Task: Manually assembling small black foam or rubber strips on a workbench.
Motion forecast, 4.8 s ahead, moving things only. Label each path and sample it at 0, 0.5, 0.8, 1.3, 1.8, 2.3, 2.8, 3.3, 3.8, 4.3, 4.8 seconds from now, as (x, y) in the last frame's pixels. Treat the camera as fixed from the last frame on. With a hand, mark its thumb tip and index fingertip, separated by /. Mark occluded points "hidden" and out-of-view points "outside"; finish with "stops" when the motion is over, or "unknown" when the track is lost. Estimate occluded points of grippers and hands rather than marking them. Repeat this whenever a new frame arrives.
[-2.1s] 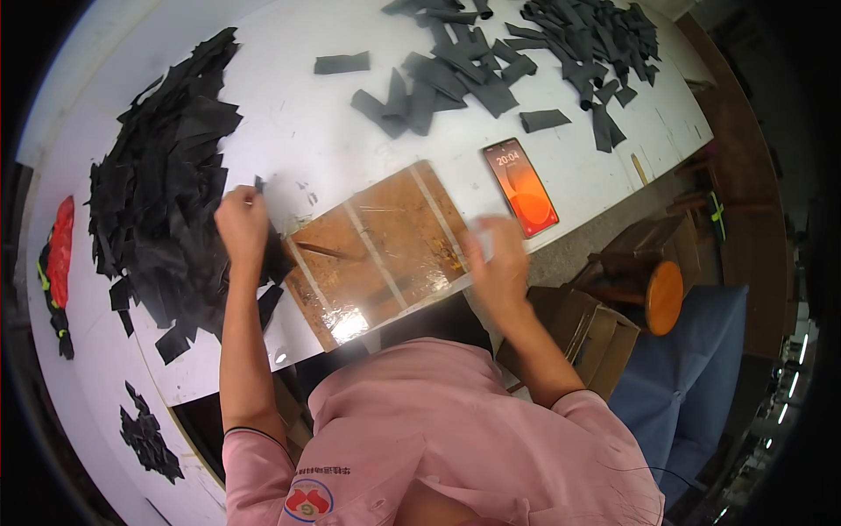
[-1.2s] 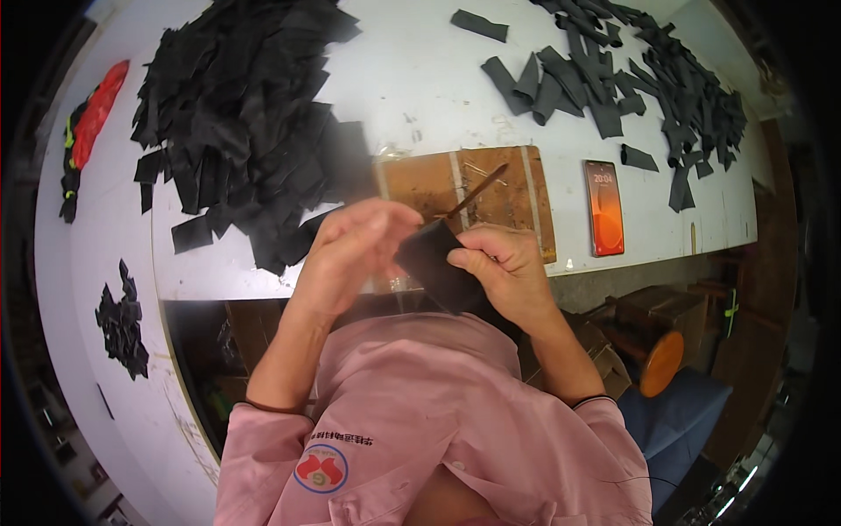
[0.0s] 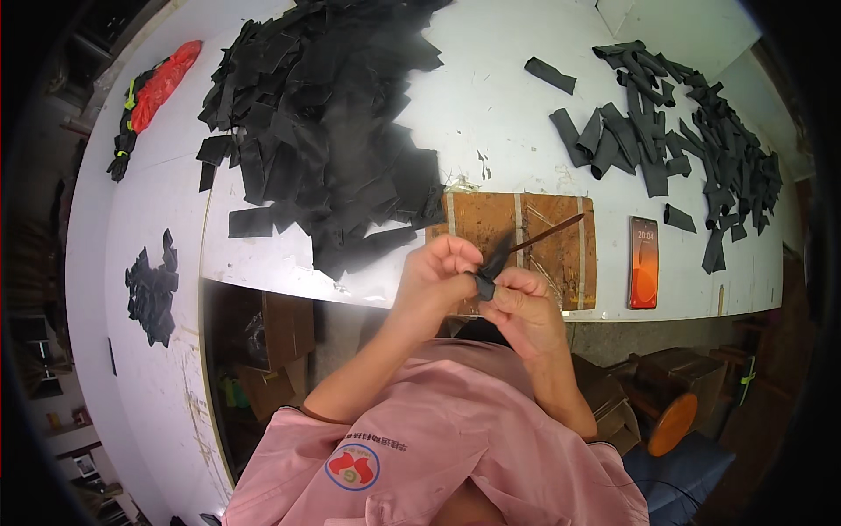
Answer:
black fabric sleeve: (490, 270) (510, 337) (529, 281) (517, 254) (502, 190) (519, 215) (542, 227) (530, 235) (524, 233) (585, 162) (629, 104)
left hand: (476, 283)/(480, 260) (502, 352)/(534, 307) (528, 279)/(527, 265) (541, 203)/(607, 183) (490, 189)/(514, 159) (527, 225)/(531, 210) (570, 253)/(570, 240) (554, 217)/(562, 209) (520, 217)/(527, 218) (415, 163)/(399, 161) (416, 163)/(412, 159)
right hand: (498, 289)/(496, 287) (534, 296)/(525, 302) (558, 273)/(562, 278) (596, 204)/(584, 228) (543, 187)/(540, 214) (537, 230)/(561, 225) (528, 248)/(538, 241) (533, 242)/(546, 239) (522, 255)/(540, 256) (561, 244)/(544, 252) (490, 292)/(497, 283)

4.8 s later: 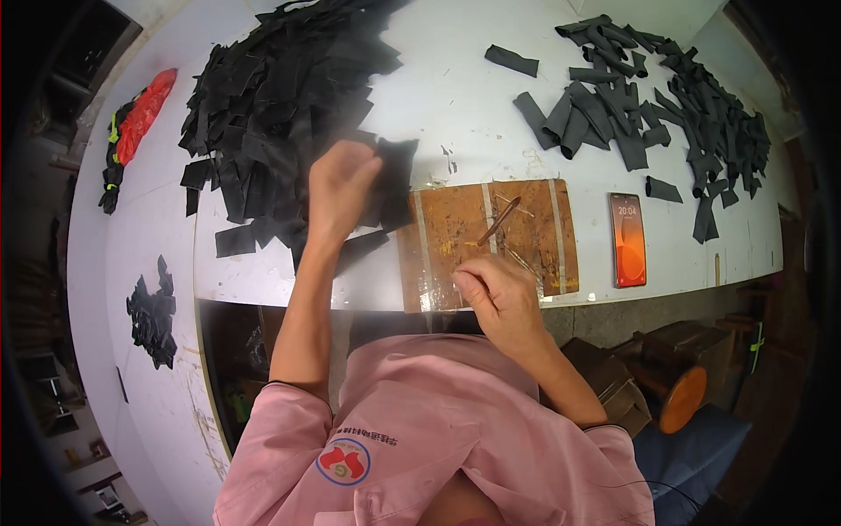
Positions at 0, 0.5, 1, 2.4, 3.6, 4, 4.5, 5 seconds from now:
black fabric sleeve: (384, 171) (479, 259) (482, 265) (472, 238) (477, 221) (489, 218) (467, 199) (512, 211)
left hand: (375, 166)/(371, 162) (448, 247)/(438, 229) (455, 257)/(458, 257) (452, 251)/(453, 236) (437, 183)/(527, 148) (467, 219)/(484, 194) (445, 203)/(452, 199) (528, 214)/(524, 197)
right hand: (456, 285)/(464, 274) (478, 257)/(488, 258) (507, 272)/(503, 264) (482, 249)/(478, 260) (524, 179)/(524, 206) (503, 210)/(500, 225) (487, 238)/(515, 232) (494, 233)/(504, 227)

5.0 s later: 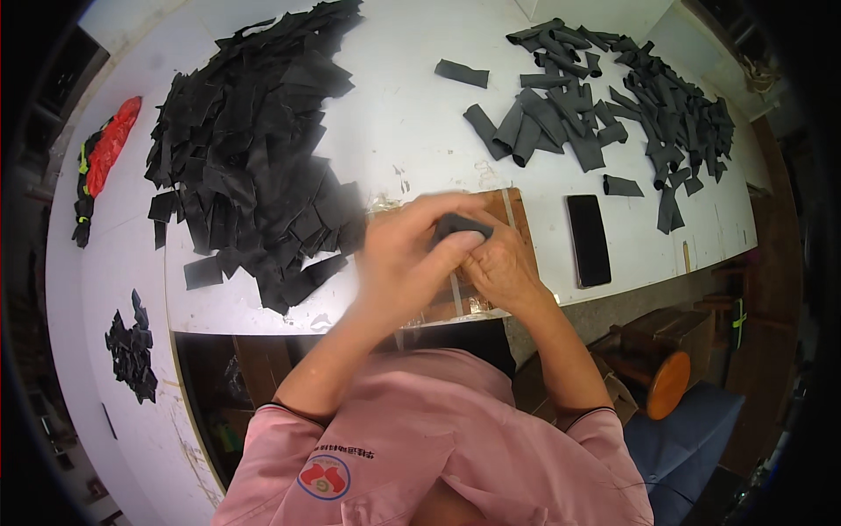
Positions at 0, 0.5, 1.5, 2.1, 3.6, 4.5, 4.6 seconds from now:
black fabric sleeve: (461, 229) (545, 169) hidden hidden hidden hidden hidden
black fabric sleeve: hidden hidden hidden hidden (352, 268) (442, 280) (444, 280)
bunch of flat black fabric pieces: hidden (309, 197) (322, 209) (380, 186) stops
left hand: (474, 232)/(469, 215) (353, 210)/(345, 201) (325, 229)/(331, 222) (309, 217)/(295, 181) (350, 225)/(336, 247) (420, 297)/(421, 290) (421, 298)/(422, 291)
right hand: (447, 251)/(456, 244) (494, 193)/(493, 239) (456, 290)/(446, 304) (458, 298)/(453, 310) (400, 302)/(400, 280) (454, 265)/(436, 280) (457, 264)/(437, 279)

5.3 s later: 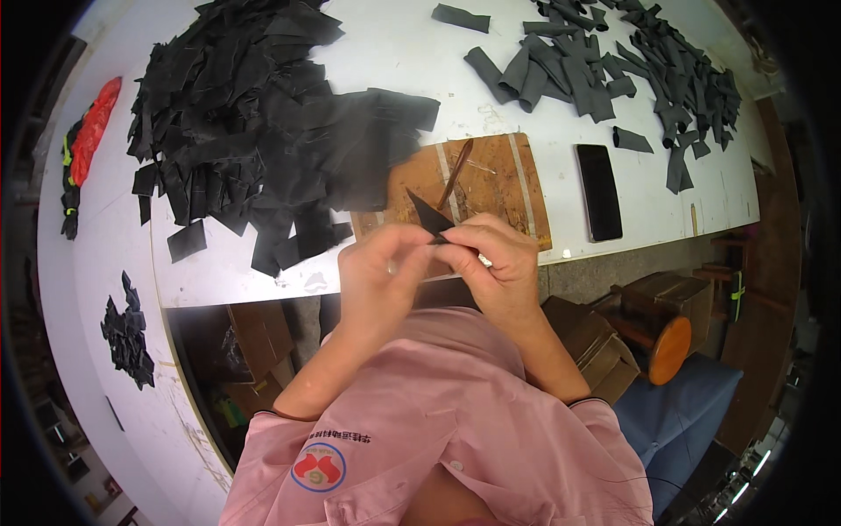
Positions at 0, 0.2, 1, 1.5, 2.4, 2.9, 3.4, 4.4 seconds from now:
black fabric sleeve: (432, 221) (421, 205) (445, 213) (460, 234) (444, 167) (452, 159) (481, 176) (446, 165)
left hand: (428, 250)/(423, 242) (419, 238)/(414, 226) (442, 242)/(441, 234) (453, 254)/(450, 214) (405, 155)/(443, 135) (438, 172)/(440, 151) (486, 188)/(480, 172) (447, 160)/(452, 136)
right hand: (438, 260)/(446, 239) (448, 236)/(450, 226) (456, 237)/(459, 248) (482, 229)/(476, 234) (463, 151)/(468, 179) (456, 172)/(466, 157) (460, 198)/(475, 197) (454, 199)/(476, 196)

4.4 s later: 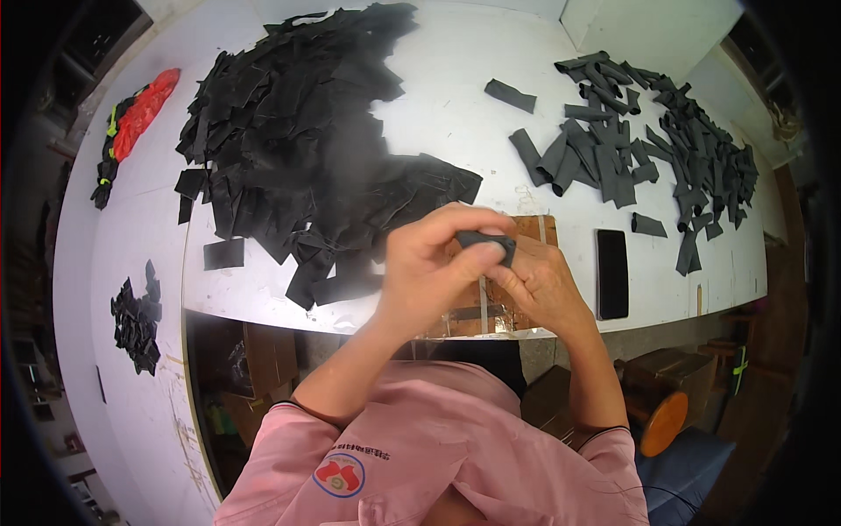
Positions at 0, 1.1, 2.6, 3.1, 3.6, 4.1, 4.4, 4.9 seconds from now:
black fabric sleeve: hidden (410, 254) (428, 268) (450, 286) (499, 300) (489, 252) (500, 250) (520, 262)
left hand: (491, 245)/(498, 225) (409, 235)/(401, 241) (426, 297)/(422, 278) (440, 300)/(437, 279) (484, 291)/(488, 266) (464, 247)/(490, 234) (482, 249)/(490, 224) (522, 270)/(519, 257)
right hand: (486, 272)/(505, 271) (437, 291)/(423, 288) (450, 296)/(451, 293) (464, 284)/(461, 297) (518, 276)/(519, 282) (496, 241)/(488, 258) (504, 247)/(505, 244) (486, 272)/(492, 263)

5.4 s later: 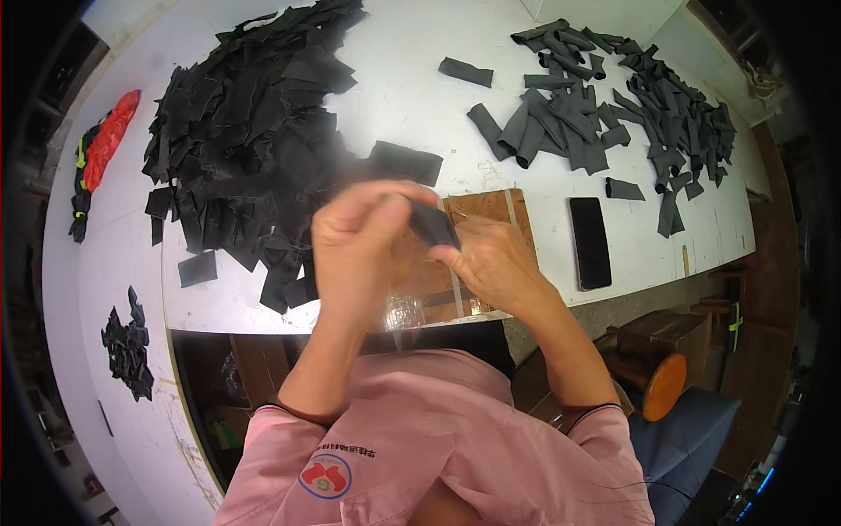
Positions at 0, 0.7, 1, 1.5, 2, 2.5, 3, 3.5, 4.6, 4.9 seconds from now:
black fabric sleeve: hidden (373, 225) (373, 225) (373, 225) (398, 226) (389, 319) (407, 328) (410, 278) (425, 347) (435, 321)
left hand: (385, 201)/(405, 196) (369, 195)/(354, 178) (366, 252)/(360, 234) (376, 252)/(367, 246) (382, 279)/(379, 273) (353, 272)/(364, 261) (372, 281)/(379, 286) (387, 305)/(387, 302) (409, 351)/(423, 307) (434, 322)/(435, 293)
right hand: (434, 259)/(457, 247) (486, 258)/(467, 278) (423, 289)/(418, 308) (385, 256)/(397, 250) (379, 242)/(386, 241) (381, 304)/(390, 308) (402, 313)/(415, 312) (408, 314)/(425, 287) (435, 313)/(437, 326) (448, 300)/(450, 303)

